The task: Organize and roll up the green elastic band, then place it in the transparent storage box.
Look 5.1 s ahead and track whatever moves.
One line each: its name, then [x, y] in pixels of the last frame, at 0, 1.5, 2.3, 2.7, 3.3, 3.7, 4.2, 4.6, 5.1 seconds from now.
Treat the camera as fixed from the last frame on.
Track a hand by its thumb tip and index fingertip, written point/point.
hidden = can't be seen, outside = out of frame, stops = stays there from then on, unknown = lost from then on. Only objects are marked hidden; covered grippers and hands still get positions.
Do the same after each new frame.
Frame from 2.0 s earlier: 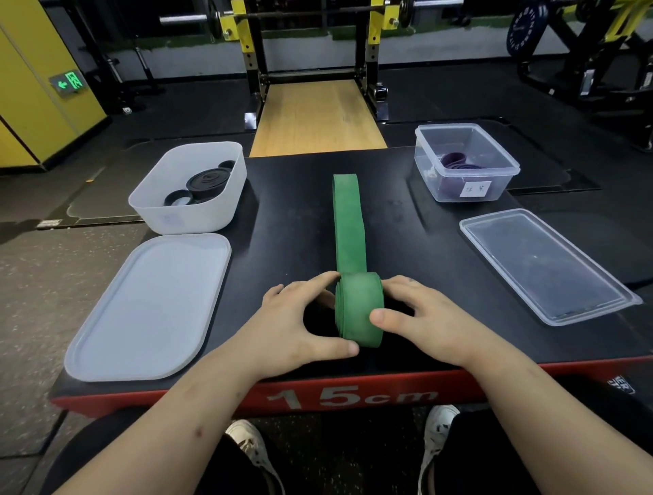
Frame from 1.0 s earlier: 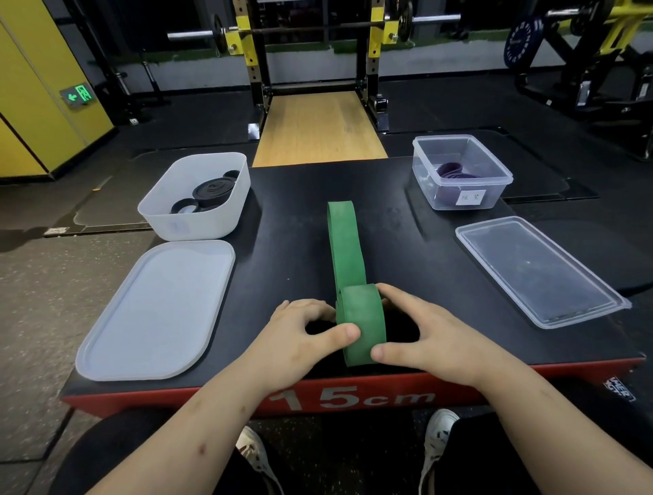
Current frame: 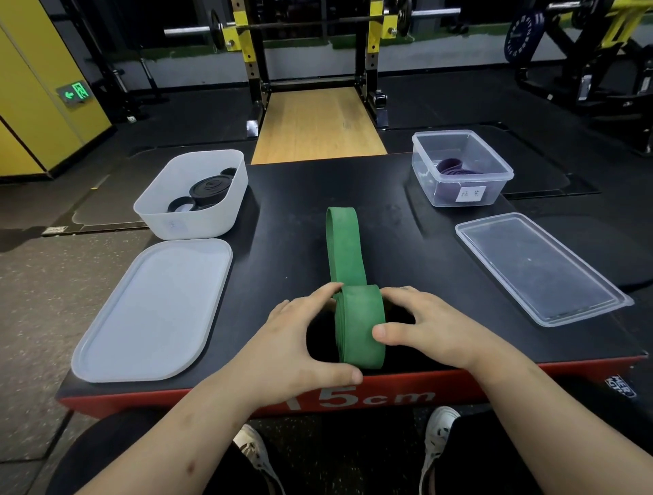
green elastic band: [359, 314] [350, 294] [347, 309] [346, 300] [344, 312] [333, 302] [324, 285] [319, 274] [329, 269]
left hand: [362, 379]/[348, 280] [356, 350]/[336, 257] [353, 356]/[336, 292] [351, 332]/[334, 272] [350, 363]/[323, 272] [337, 329]/[319, 282] [319, 289]/[299, 246] [330, 318]/[297, 236] [329, 318]/[310, 226]
right hand: [372, 331]/[359, 304] [363, 298]/[351, 283] [361, 366]/[346, 289] [353, 339]/[342, 266] [352, 338]/[337, 288] [340, 308]/[331, 272] [327, 281]/[319, 262] [317, 251]/[316, 265] [339, 263]/[322, 265]

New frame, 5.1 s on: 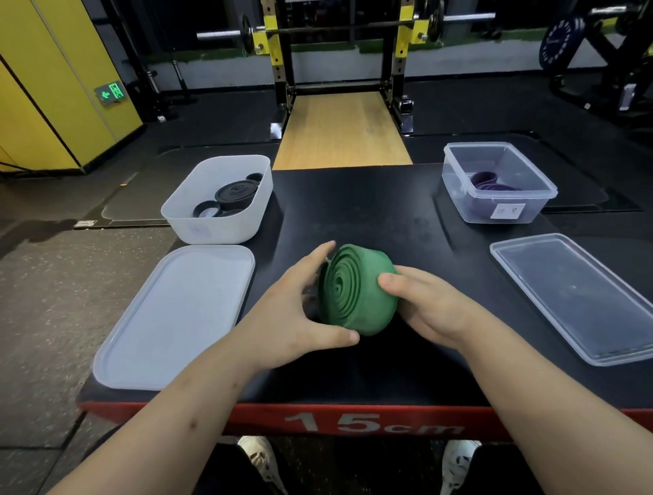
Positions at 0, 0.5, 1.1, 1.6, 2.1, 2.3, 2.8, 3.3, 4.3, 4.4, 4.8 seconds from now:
green elastic band: [358, 290] [399, 332] [398, 332] [398, 330] [466, 243] [493, 198] [490, 146] [460, 142] [394, 182] [392, 191] [382, 226]
transparent storage box: [497, 184] [497, 184] [497, 184] [497, 184] [497, 184] [497, 184] [497, 184] [492, 186] [425, 233] [419, 249] [417, 308]
rolled purple elastic band: [494, 190] [494, 190] [494, 190] [494, 190] [494, 190] [494, 190] [494, 190] [494, 190] [424, 239] [418, 256] [415, 301]
left hand: [357, 344]/[339, 243] [372, 367]/[410, 266] [395, 367]/[380, 287] [395, 365]/[380, 285] [456, 257]/[436, 208] [482, 203]/[458, 166] [488, 187]/[481, 179] [469, 193]/[488, 191] [373, 256]/[389, 253] [365, 272]/[381, 269] [350, 333]/[375, 331]
right hand: [369, 285]/[350, 284] [428, 387]/[406, 263] [418, 383]/[395, 274] [406, 385]/[392, 272] [468, 290]/[460, 203] [493, 235]/[491, 163] [482, 166]/[504, 122] [453, 154]/[473, 133] [389, 205]/[406, 160] [388, 216]/[404, 166] [380, 261]/[394, 193]

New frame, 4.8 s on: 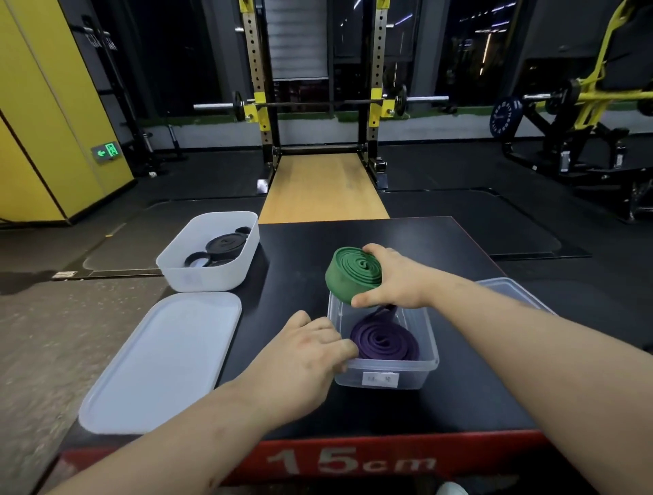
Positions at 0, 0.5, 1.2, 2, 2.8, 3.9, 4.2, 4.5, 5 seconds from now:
green elastic band: [354, 274] [347, 299] [349, 298] [358, 299] [364, 311] [366, 314] [365, 314] [365, 314] [377, 320]
transparent storage box: [383, 342] [390, 410] [382, 378] stops
rolled purple elastic band: [385, 339] [396, 384] [403, 373] [401, 379] [404, 385] [409, 384] [413, 383] [388, 385] [388, 385]
left hand: [327, 369]/[348, 366] [390, 390]/[354, 387] [434, 390]/[395, 336] [429, 399]/[404, 352] [426, 399]/[401, 358] [425, 401]/[419, 357] [414, 392]/[398, 376] [384, 369]/[372, 382] [365, 333]/[368, 321]
right hand: [353, 304]/[364, 246] [346, 335]/[357, 266] [350, 334]/[353, 264] [362, 334]/[352, 267] [366, 344]/[356, 281] [366, 342]/[361, 285] [366, 346]/[359, 285] [364, 352]/[359, 290] [374, 350]/[363, 287]

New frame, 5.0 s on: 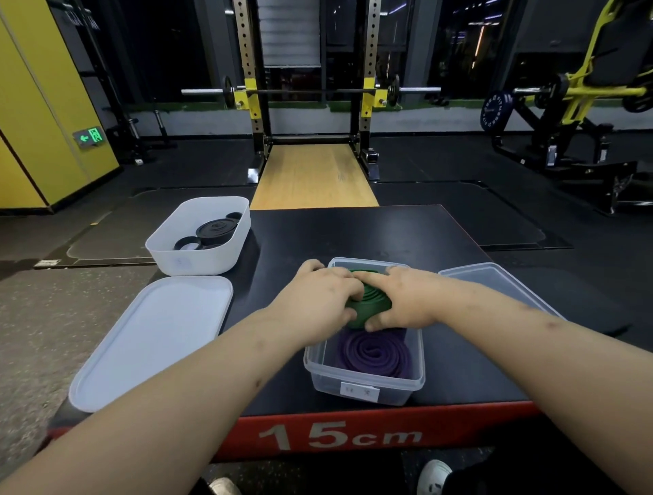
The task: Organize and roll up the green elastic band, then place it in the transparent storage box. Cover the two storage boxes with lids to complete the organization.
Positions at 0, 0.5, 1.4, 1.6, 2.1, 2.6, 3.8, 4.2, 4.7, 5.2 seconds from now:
green elastic band: [367, 299] [370, 298] [371, 294] [373, 294] [369, 296] [368, 298] [356, 278] [359, 276] [356, 282] [356, 282]
transparent rectangular lid: [500, 293] [500, 293] [500, 293] [500, 293] [500, 293] [500, 293] [500, 293] [500, 293] [500, 293] [546, 306]
rolled purple elastic band: [374, 353] [374, 353] [370, 349] [371, 348] [372, 354] [372, 350] [383, 325] stops
left hand: [356, 311]/[359, 301] [361, 316]/[356, 290] [369, 310]/[368, 273] [370, 308]/[367, 273] [367, 317]/[371, 277] [362, 302]/[369, 295] [365, 292]/[357, 271] [366, 292]/[358, 274] [345, 286]/[342, 270] [338, 288]/[337, 270]
right hand: [364, 328]/[354, 269] [401, 325]/[394, 302] [360, 351]/[383, 339] [353, 352]/[390, 347] [365, 368]/[382, 351] [365, 367]/[395, 354] [377, 298]/[367, 271] [378, 286]/[371, 261] [460, 320]/[481, 308] [485, 315]/[490, 317]

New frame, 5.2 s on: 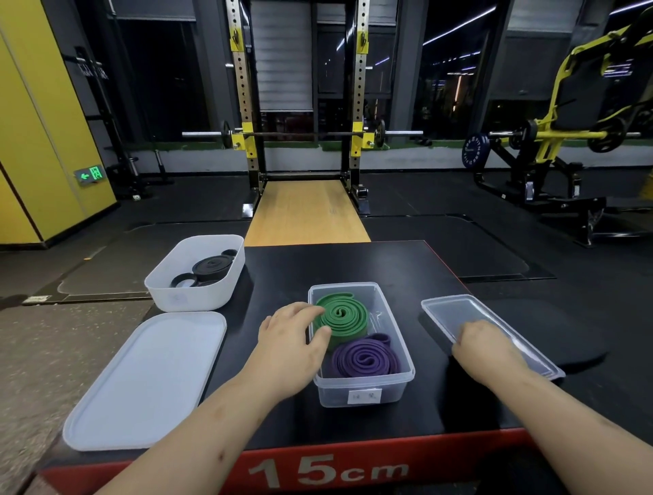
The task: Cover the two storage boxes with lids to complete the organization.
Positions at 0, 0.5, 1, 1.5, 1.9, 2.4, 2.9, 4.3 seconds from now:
transparent rectangular lid: [490, 337] [452, 253] [374, 299] [356, 324] [354, 328] stops
left hand: [324, 322]/[323, 306] [322, 314]/[320, 292] [325, 321]/[328, 286] [313, 346]/[316, 312] [311, 351]/[314, 318] [311, 352]/[312, 323] [312, 343]/[313, 345] [306, 316]/[313, 316]
right hand: [463, 345]/[468, 348] [476, 235]/[476, 240] [423, 293]/[418, 284] [395, 320]/[388, 307] [393, 330]/[387, 314] [391, 330]/[387, 320] [403, 324]/[398, 328] [367, 315]/[371, 292]

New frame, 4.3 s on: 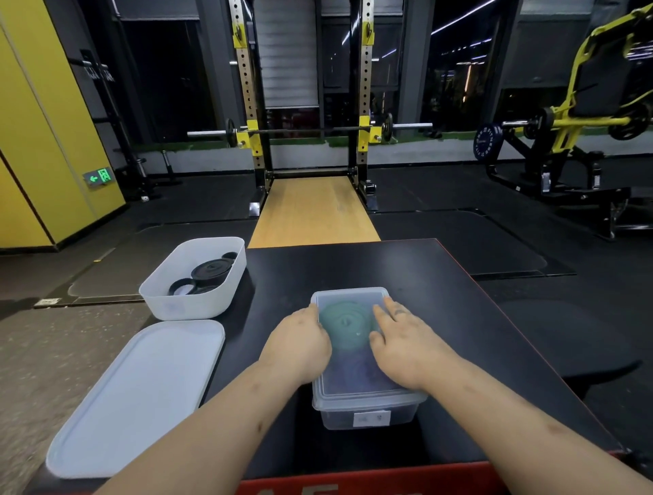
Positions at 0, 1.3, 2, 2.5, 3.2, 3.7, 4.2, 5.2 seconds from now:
left hand: [308, 327]/[316, 327] [338, 314]/[334, 286] [352, 345]/[348, 315] [354, 366]/[351, 328] [341, 364]/[329, 319] [329, 340]/[321, 302] [342, 323]/[332, 289] [339, 323]/[336, 291]
right hand: [375, 326]/[378, 300] [371, 316]/[361, 284] [374, 348]/[361, 311] [373, 365]/[363, 323] [386, 359]/[378, 319] [379, 335]/[375, 302] [368, 316]/[364, 289] [367, 326]/[353, 293]

